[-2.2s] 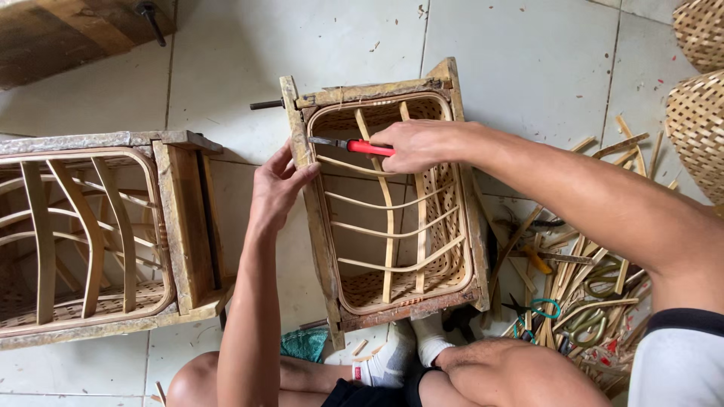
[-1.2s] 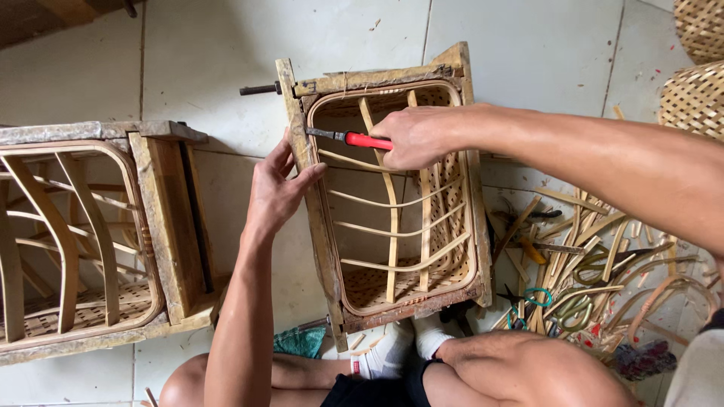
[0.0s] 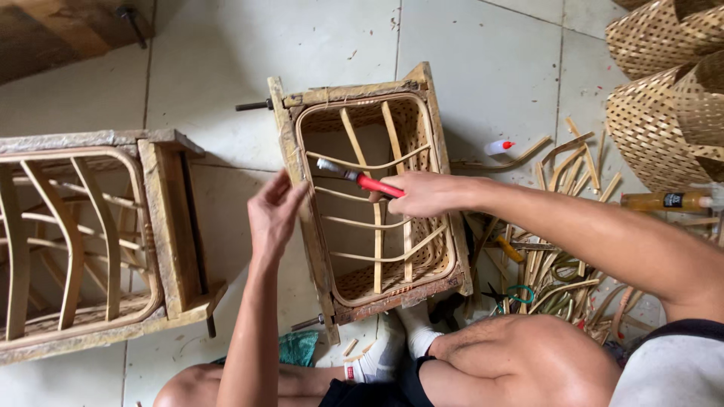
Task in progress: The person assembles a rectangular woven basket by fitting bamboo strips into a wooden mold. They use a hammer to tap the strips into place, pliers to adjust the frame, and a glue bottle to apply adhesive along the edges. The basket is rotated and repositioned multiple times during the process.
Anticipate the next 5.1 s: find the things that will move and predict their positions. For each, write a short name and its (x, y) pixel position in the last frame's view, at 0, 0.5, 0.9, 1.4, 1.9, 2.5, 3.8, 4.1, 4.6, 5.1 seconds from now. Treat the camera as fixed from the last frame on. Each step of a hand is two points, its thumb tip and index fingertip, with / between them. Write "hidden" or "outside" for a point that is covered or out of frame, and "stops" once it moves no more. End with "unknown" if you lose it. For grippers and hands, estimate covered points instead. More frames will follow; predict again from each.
wooden mold with woven basket: (371, 198) (362, 193) (350, 207) (358, 217) (360, 208) (368, 209) (390, 205) (386, 206) (382, 211) (410, 212)
red-handled pliers: (362, 180) (342, 128) (321, 157) (367, 150) (366, 148) (407, 137) (449, 132) (444, 145) stops
left hand: (307, 185)/(286, 167) (291, 114)/(254, 76) (275, 152)/(228, 125) (278, 133)/(281, 114) (298, 127)/(284, 106) (303, 134)/(293, 113) (349, 143)/(371, 118) (352, 136)/(373, 114) (354, 144)/(378, 123) (367, 183)/(374, 167)
right hand: (399, 208)/(383, 199) (342, 153)/(333, 150) (323, 181)/(326, 182) (374, 178)/(361, 176) (376, 175)/(366, 176) (419, 161)/(403, 162) (446, 137)/(458, 150) (446, 118)/(446, 126) (400, 147)/(388, 140) (458, 184)/(460, 163)

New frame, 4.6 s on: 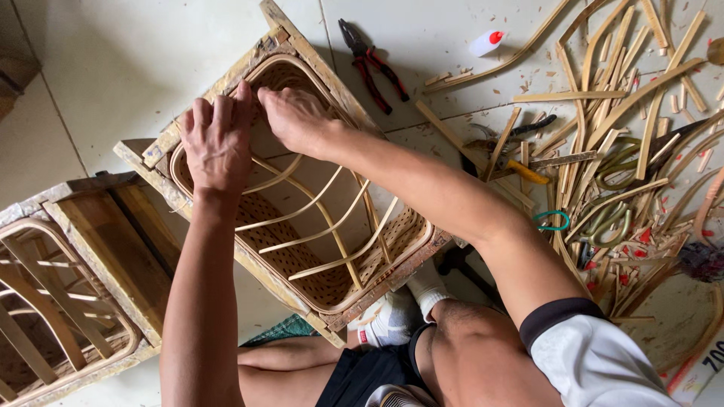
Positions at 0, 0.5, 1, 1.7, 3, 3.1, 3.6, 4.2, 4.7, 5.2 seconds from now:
wooden mold with woven basket: (300, 187) (304, 194) (308, 198) (307, 174) (296, 190) (297, 191) (290, 189) (297, 184) (306, 172) (306, 189)
hammer: (468, 274) (468, 274) (468, 274) (468, 274) (467, 238) (403, 275) (291, 266) (493, 187) (465, 161) (486, 279)
left hand: (230, 117)/(245, 77) (235, 175)/(226, 154) (367, 329)/(370, 310) (366, 307)/(361, 289) (359, 326)/(298, 307) (355, 327)/(294, 310) (350, 331)/(290, 309) (380, 313)/(360, 297) (384, 298)/(365, 290) (378, 305)/(358, 305)
right hand: (278, 104)/(262, 98) (363, 133)/(357, 102) (462, 259)/(470, 232) (458, 226)/(465, 199) (463, 286)/(453, 261) (406, 322)/(385, 297) (289, 310)/(267, 289) (493, 221)/(483, 202) (473, 186)/(463, 177) (471, 368)/(457, 350)

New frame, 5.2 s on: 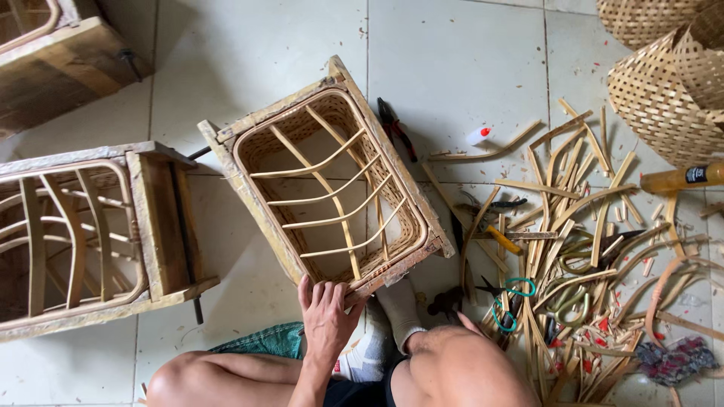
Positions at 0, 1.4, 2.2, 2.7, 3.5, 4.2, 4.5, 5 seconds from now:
wooden mold with woven basket: (328, 187) (332, 193) (328, 167) (335, 150) (322, 229) (334, 219) (326, 206) (310, 216)
red-handled pliers: (393, 127) (393, 127) (393, 127) (393, 127) (393, 127) (401, 111) (454, 90) (371, 178)
hammer: (452, 309) hidden (443, 298) stops
left hand: (360, 296)/(345, 289) (369, 312)/(346, 297) (387, 272)/(368, 259) (264, 117)/(229, 95) (260, 291)/(244, 314) (248, 290)/(253, 291) (227, 195)/(222, 190) (307, 152)/(301, 143)
right hand: (431, 363)/(420, 353) (442, 256)/(453, 227) (447, 207)/(452, 180) (456, 151)/(451, 126) (478, 161)/(482, 144) (407, 121)/(415, 98) (438, 112)/(440, 119) (374, 203)/(362, 202)

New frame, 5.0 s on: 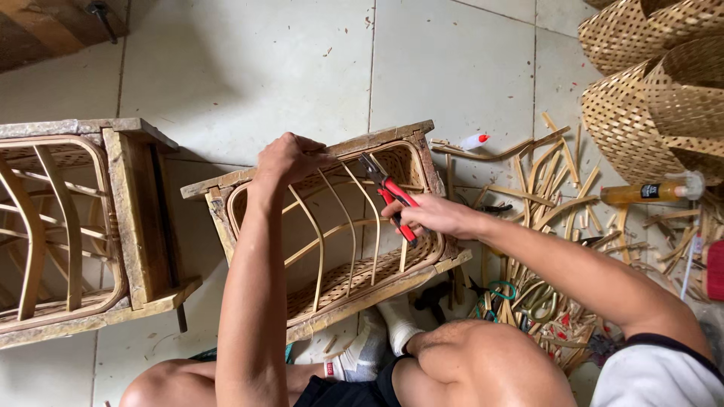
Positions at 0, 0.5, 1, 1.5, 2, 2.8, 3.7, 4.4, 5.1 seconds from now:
wooden mold with woven basket: (334, 228) (324, 228) (325, 234) (322, 234) (308, 237) (292, 247) (320, 252) (337, 242) (341, 237)
red-handled pliers: (389, 190) (382, 187) (389, 190) (327, 199) (324, 197) (291, 207) (299, 267) (474, 297) (478, 275)
left hand: (332, 159)/(321, 149) (332, 159)/(315, 153) (312, 152)/(309, 140) (241, 184)/(231, 169) (238, 180)/(227, 168) (224, 185)/(208, 168) (249, 319)/(228, 296) (314, 359)/(330, 330) (327, 347)/(324, 325)
right hand: (403, 219)/(386, 216) (387, 209)/(377, 210) (402, 221)/(386, 220) (330, 230)/(319, 228) (321, 233)/(313, 233) (279, 239)/(280, 245) (326, 300)/(341, 292) (489, 322)/(492, 314) (488, 306)/(482, 295)

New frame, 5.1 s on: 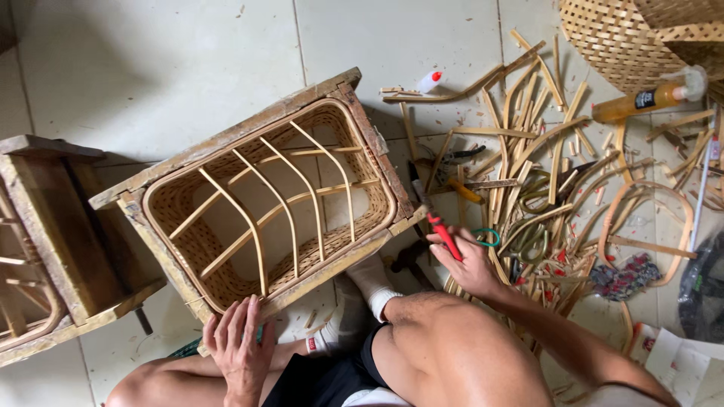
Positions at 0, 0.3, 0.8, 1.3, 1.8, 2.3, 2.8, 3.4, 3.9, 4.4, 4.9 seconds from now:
wooden mold with woven basket: (267, 203) (266, 199) (266, 196) (270, 191) (268, 190) (250, 135) (225, 138) (231, 162) (230, 162) (236, 176) (263, 170)
red-handled pliers: (434, 218) (446, 199) (435, 243) (453, 212) (428, 167) (379, 49) (356, 111) (329, 115) (332, 115) (379, 152) (392, 218)
left hand: (267, 318)/(253, 297) (277, 308)/(250, 280) (275, 305)/(248, 277) (281, 304)/(255, 278) (296, 302)/(269, 293) (310, 238)/(283, 221) (297, 241)/(272, 234) (317, 254)/(291, 242) (319, 253)/(295, 242) (222, 292)/(197, 284) (170, 266)/(138, 267)
right hand: (437, 250)/(432, 239) (435, 222)/(435, 213) (426, 255)/(425, 254) (436, 226)/(440, 211) (411, 184)/(417, 168) (368, 64)/(369, 53) (355, 135)/(341, 117) (316, 122)/(307, 127) (325, 130)/(313, 131) (385, 178)/(366, 174) (380, 231)/(392, 229)

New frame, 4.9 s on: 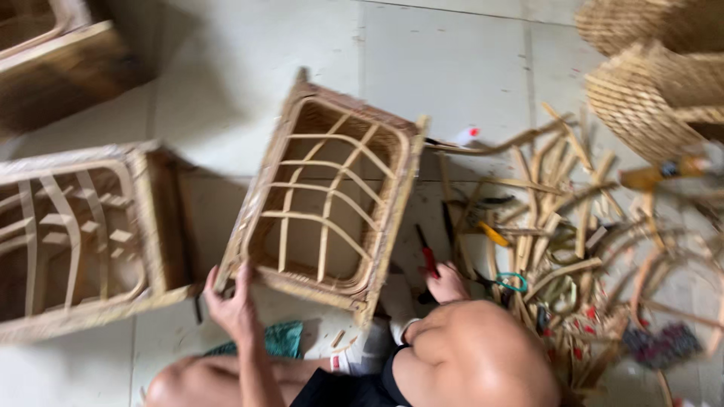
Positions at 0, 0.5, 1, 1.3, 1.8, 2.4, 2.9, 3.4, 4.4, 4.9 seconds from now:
wooden mold with woven basket: (328, 198) (330, 191) (325, 185) (324, 187) (317, 176) stops
red-handled pliers: (429, 258) (414, 238) stops
small white glue bottle with red cap: (467, 137) (467, 137) (471, 124) (453, 105) (317, 174) (281, 194) (279, 197) (292, 177) (296, 165) (308, 140)
left hand: (244, 268)/(217, 266) (251, 255)/(230, 254) (248, 244)/(228, 245) (243, 250)/(209, 252) (241, 244)/(208, 245) (242, 241)/(218, 239) stops
right hand: (419, 266)/(429, 266) (471, 125)/(497, 112) (461, 97)/(474, 98) (437, 101)/(445, 89) (298, 173)/(283, 150) (256, 175)/(243, 167) (254, 181)/(243, 171) (267, 160)/(258, 154) (273, 148)/(265, 140) (287, 118)/(280, 114)

